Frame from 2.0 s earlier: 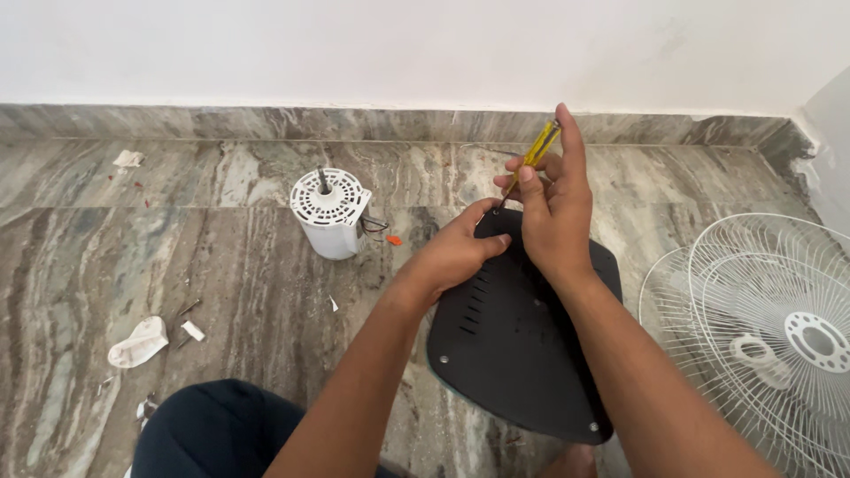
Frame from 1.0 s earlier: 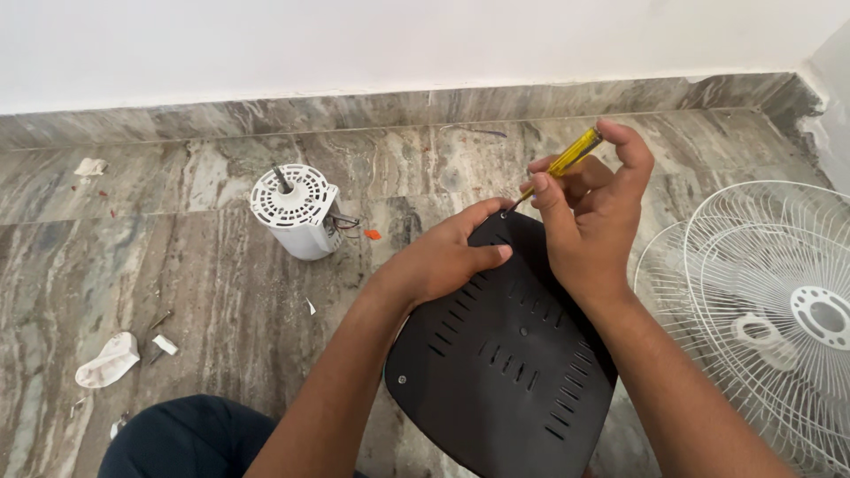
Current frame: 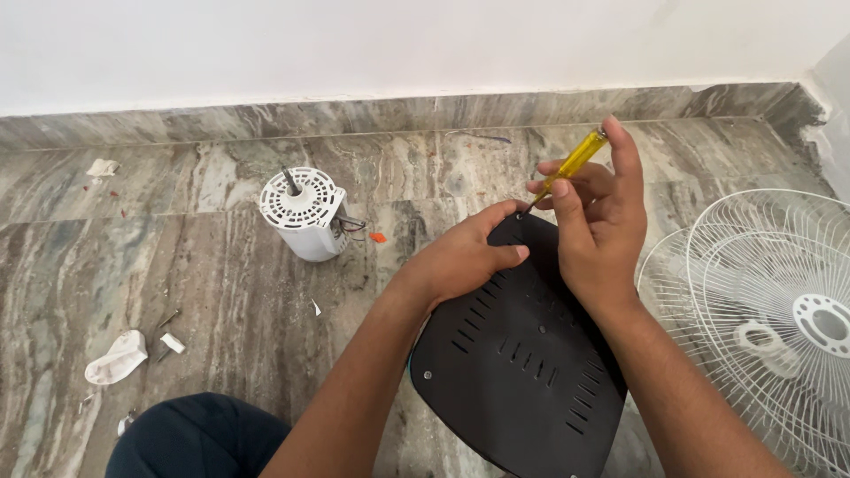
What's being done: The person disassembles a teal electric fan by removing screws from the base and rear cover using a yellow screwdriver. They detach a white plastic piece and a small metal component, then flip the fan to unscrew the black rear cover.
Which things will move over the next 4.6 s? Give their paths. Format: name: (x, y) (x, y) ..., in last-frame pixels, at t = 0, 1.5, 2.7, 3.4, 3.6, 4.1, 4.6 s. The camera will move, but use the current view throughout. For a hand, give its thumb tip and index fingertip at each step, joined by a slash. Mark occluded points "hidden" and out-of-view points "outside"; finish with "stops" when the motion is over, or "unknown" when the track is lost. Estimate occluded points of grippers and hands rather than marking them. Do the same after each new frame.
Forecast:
left hand: (525, 255)/(530, 212) (510, 235)/(503, 226) (502, 229)/(497, 214) stops

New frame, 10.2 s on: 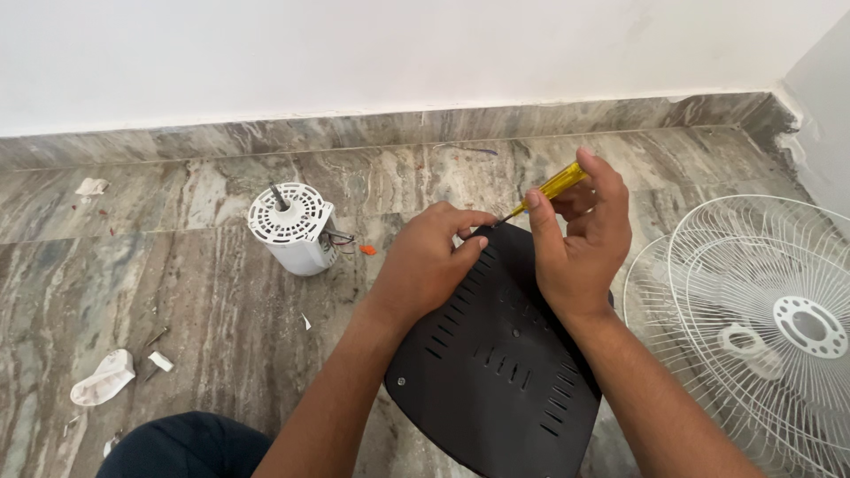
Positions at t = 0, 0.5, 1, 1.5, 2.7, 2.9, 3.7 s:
yellow screwdriver: (549, 189) (551, 187) (547, 188) (555, 196) (536, 202) (533, 209) (515, 224)
left hand: (483, 241)/(493, 219) (482, 242)/(492, 218) (481, 241)/(490, 221) (482, 241)/(493, 219) (490, 246)/(489, 215) (491, 244)/(492, 218) (486, 258)/(480, 228)
right hand: (532, 196)/(582, 154) (539, 194)/(582, 148) (537, 194)/(578, 154) (545, 199)/(591, 171) (529, 215)/(559, 150) (526, 230)/(541, 151) (498, 241)/(506, 167)

